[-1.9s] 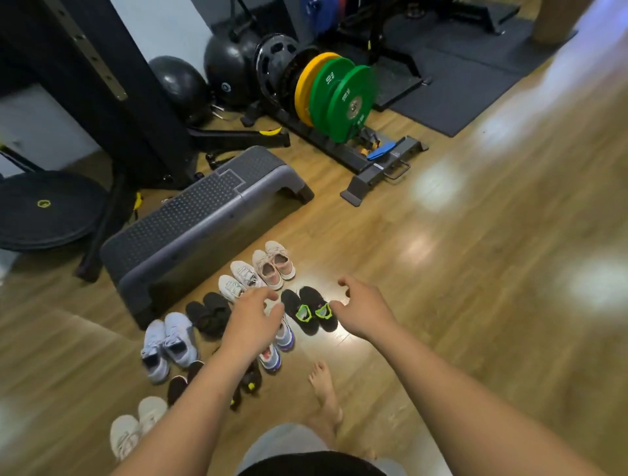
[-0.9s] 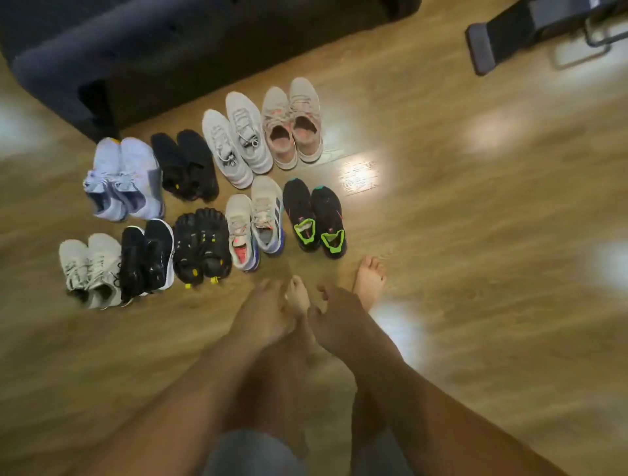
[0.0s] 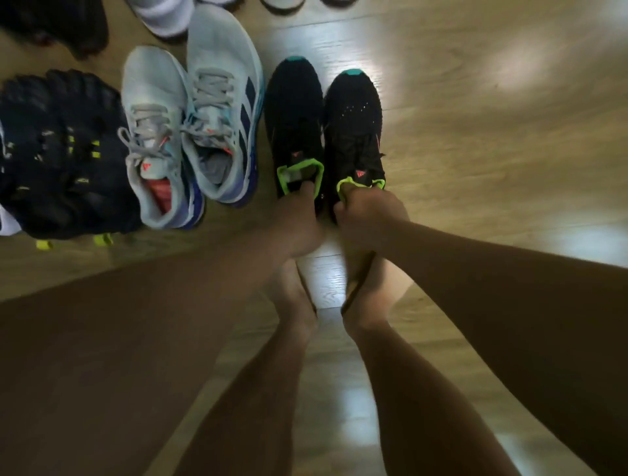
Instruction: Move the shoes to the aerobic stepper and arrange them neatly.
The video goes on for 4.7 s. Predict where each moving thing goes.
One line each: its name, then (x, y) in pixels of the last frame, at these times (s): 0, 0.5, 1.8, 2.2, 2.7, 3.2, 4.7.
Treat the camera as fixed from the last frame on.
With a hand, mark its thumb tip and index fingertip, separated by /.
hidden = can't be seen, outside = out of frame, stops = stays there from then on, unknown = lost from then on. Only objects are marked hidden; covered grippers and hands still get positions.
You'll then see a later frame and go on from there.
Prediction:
black sneaker with neon green collar: (295, 133) (294, 155) hidden hidden hidden hidden hidden
left hand: (320, 218)/(314, 187) (308, 240)/(310, 225) unknown
right hand: (338, 198)/(345, 200) (313, 201)/(341, 211) unknown

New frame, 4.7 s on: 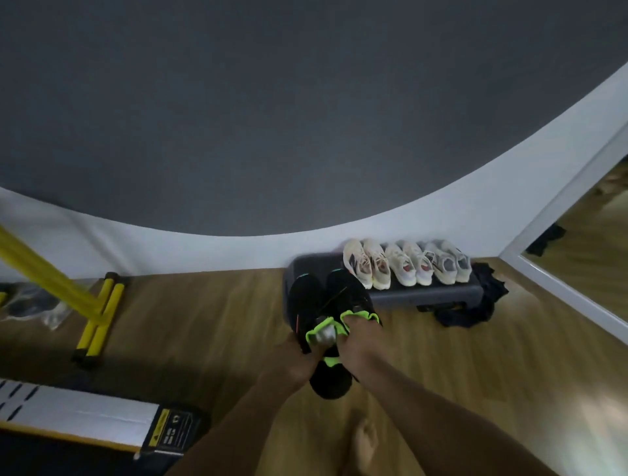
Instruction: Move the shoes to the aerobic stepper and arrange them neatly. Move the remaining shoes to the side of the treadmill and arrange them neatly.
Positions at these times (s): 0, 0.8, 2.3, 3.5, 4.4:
black sneaker with neon green collar: (312, 319) (331, 265) (324, 252) (375, 255) hidden
black sneaker with neon green collar: (350, 304) (348, 249) (339, 251) hidden hidden
left hand: (329, 332)/(312, 339) (338, 276)/(327, 276) (325, 263)/(319, 255) (486, 381)/(494, 373) unknown
right hand: (341, 328)/(338, 314) (345, 270)/(342, 266) (349, 276)/(353, 261) outside unknown

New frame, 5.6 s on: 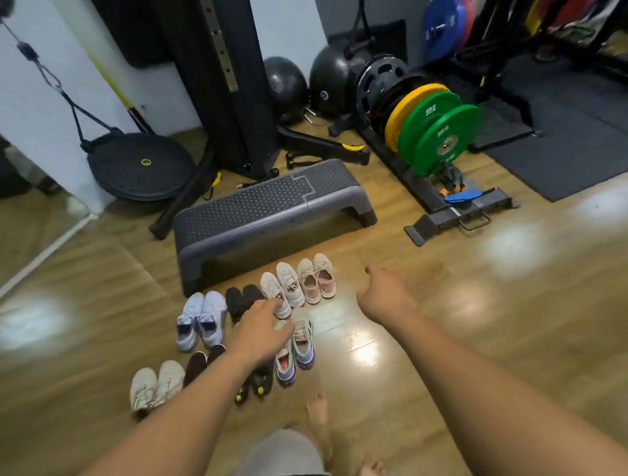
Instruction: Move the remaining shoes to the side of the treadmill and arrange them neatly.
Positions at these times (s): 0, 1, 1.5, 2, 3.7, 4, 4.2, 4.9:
pair of white sneakers: (283, 289) (283, 289) (283, 289) (283, 289) hidden (245, 280) (249, 320) outside
pair of beige and peach sneakers: (317, 278) (317, 278) (317, 278) (317, 278) (295, 208) (264, 210) (247, 235) (208, 457)
left hand: (295, 321)/(282, 302) (298, 233)/(293, 237) (307, 253)/(303, 261) (316, 309)/(317, 309) unknown
right hand: (367, 289)/(369, 269) (350, 216)/(349, 218) (342, 233)/(344, 235) (321, 274)/(316, 271) (297, 206)/(300, 205) (272, 205)/(274, 207) (262, 229)/(265, 230) (210, 467)/(217, 443)

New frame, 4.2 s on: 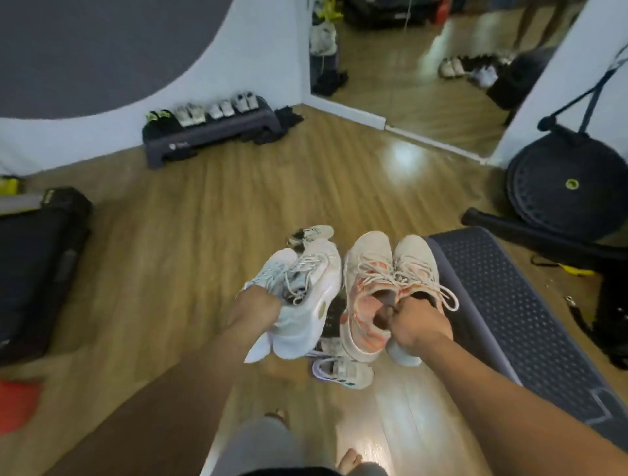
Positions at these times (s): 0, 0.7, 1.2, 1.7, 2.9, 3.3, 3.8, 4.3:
pair of white sneakers: (292, 296) (70, 297) (31, 237) (65, 164) outside outside outside outside
pair of beige and peach sneakers: (392, 294) (190, 266) (161, 206) (162, 164) (70, 107) (50, 94) (29, 78) (9, 76)
left hand: (272, 298)/(269, 304) (61, 297)/(69, 314) (24, 246)/(30, 261) (54, 183)/(63, 189) outside outside outside outside
right hand: (393, 311)/(399, 317) (181, 266)/(201, 272) (152, 202)/(170, 206) (154, 159)/(169, 166) (65, 105)/(77, 111) (45, 90)/(57, 95) (23, 74)/(34, 80) (3, 75)/(13, 79)

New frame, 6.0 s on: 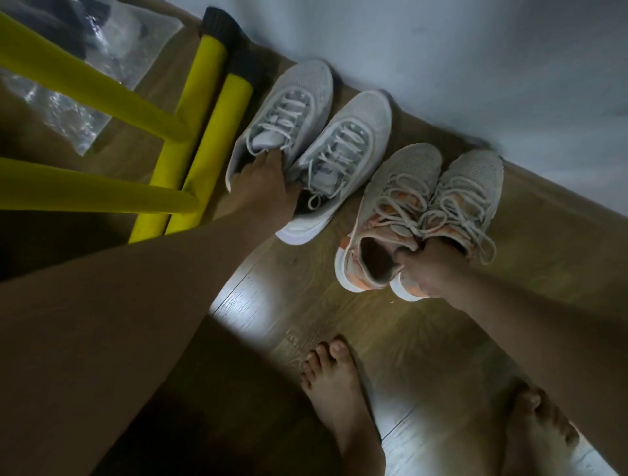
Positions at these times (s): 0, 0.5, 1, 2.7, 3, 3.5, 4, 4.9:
pair of white sneakers: (309, 149) (302, 145) (299, 155) (298, 148) (290, 147) (290, 147) (290, 147) hidden
pair of beige and peach sneakers: (420, 218) (408, 206) (420, 211) (419, 202) (422, 207) (422, 207) (422, 207) hidden
left hand: (300, 181)/(278, 159) (309, 162)/(271, 133) (376, 243)/(361, 225) (330, 333)/(315, 320) (279, 341)/(271, 307) unknown
right hand: (393, 247)/(408, 237) (377, 237)/(405, 220) (402, 249)/(408, 243) (466, 221)/(448, 226) (482, 253)/(472, 232) unknown

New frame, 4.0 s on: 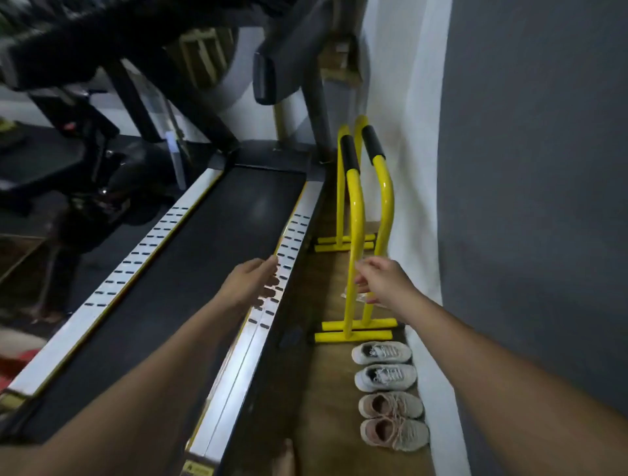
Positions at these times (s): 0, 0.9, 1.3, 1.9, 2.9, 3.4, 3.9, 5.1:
left hand: (277, 257)/(279, 275) outside unknown
right hand: (355, 263)/(354, 272) outside unknown

